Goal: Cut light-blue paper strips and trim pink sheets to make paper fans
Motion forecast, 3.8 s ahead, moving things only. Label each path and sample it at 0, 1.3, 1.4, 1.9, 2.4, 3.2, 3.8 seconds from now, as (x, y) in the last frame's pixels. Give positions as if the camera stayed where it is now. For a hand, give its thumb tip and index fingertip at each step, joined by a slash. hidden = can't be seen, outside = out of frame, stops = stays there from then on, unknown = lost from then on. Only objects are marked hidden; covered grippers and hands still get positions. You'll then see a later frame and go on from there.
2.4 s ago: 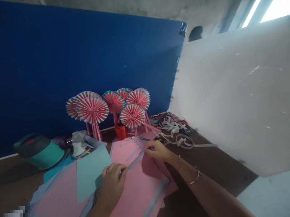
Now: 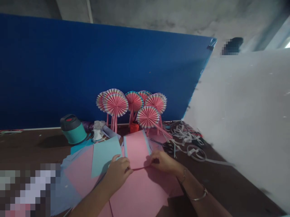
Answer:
left hand: (131, 167)/(130, 173) (128, 167)/(126, 173) (128, 167)/(126, 173) (125, 171)/(143, 166) (127, 171)/(142, 167) (120, 170)/(130, 173) (118, 166)/(126, 168)
right hand: (150, 164)/(150, 167) (154, 162)/(155, 165) (154, 161)/(155, 165) (155, 160)/(153, 162) (147, 162)/(146, 154) (152, 163)/(157, 147) (153, 166)/(152, 168)

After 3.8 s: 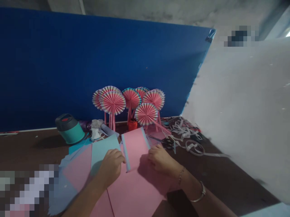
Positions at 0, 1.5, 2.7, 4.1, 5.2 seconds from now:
pink paper sheet with light-blue borders: (136, 148) (131, 145) (134, 147) stops
left hand: (116, 164)/(125, 166) (131, 161)/(136, 160) (121, 160)/(120, 165) (120, 165)/(136, 159) (126, 165)/(128, 167)
right hand: (152, 162)/(151, 164) (141, 164)/(140, 161) (149, 156)/(153, 160) (151, 158)/(151, 160) (146, 165)/(146, 164)

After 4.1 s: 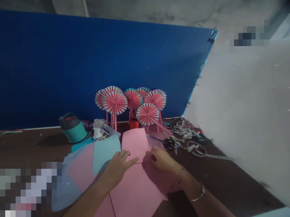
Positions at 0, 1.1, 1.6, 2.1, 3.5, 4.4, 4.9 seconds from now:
left hand: (121, 164)/(137, 159) (128, 164)/(129, 167) (126, 165)/(129, 165) (125, 166)/(127, 165) (123, 161)/(121, 167) (123, 162)/(129, 159) (123, 168)/(127, 171)
right hand: (152, 158)/(152, 160) (147, 165)/(147, 164) (146, 161)/(147, 164) (150, 160)/(147, 162) (147, 157)/(153, 163) (151, 158)/(147, 157) (152, 166)/(151, 168)

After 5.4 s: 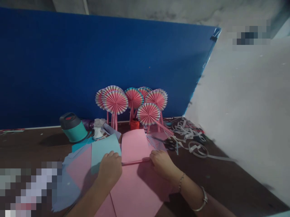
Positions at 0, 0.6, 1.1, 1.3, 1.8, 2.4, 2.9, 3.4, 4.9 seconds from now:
pink paper sheet with light-blue borders: (135, 146) (131, 147) (135, 137) (134, 146) (136, 148) stops
right hand: (153, 161)/(151, 162) (143, 163)/(139, 163) (144, 173)/(140, 170) (141, 165)/(138, 164) (147, 163)/(143, 164) (150, 157)/(150, 162) (147, 154)/(151, 159) (150, 156)/(151, 157) (151, 161)/(150, 164)

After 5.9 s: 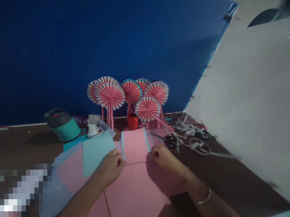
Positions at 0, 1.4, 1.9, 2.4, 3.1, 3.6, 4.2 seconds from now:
pink paper sheet with light-blue borders: (135, 146) (135, 146) (133, 140) (126, 141) (134, 148) stops
left hand: (123, 160)/(120, 167) (114, 167)/(120, 170) (124, 160)/(128, 161) (116, 158)/(122, 149) (125, 164)/(127, 169) (122, 160)/(126, 161) (119, 160)/(123, 162)
right hand: (152, 156)/(156, 160) (150, 164)/(149, 166) (147, 154)/(144, 156) (145, 165)/(140, 161) (147, 161)/(142, 163) (149, 156)/(148, 159) (149, 156)/(149, 160)

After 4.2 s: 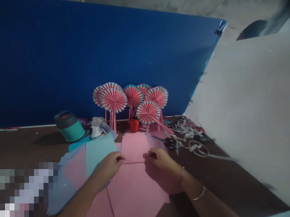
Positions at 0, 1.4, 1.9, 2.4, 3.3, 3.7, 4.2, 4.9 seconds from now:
left hand: (121, 160)/(124, 162) (116, 168)/(122, 172) (126, 159)/(130, 160) unknown
right hand: (150, 157)/(150, 160) (148, 166)/(148, 167) (148, 157)/(144, 158) (144, 173)/(135, 169) (150, 159)/(145, 160) (151, 156)/(147, 158) (148, 153)/(151, 158) (153, 157)/(149, 157)

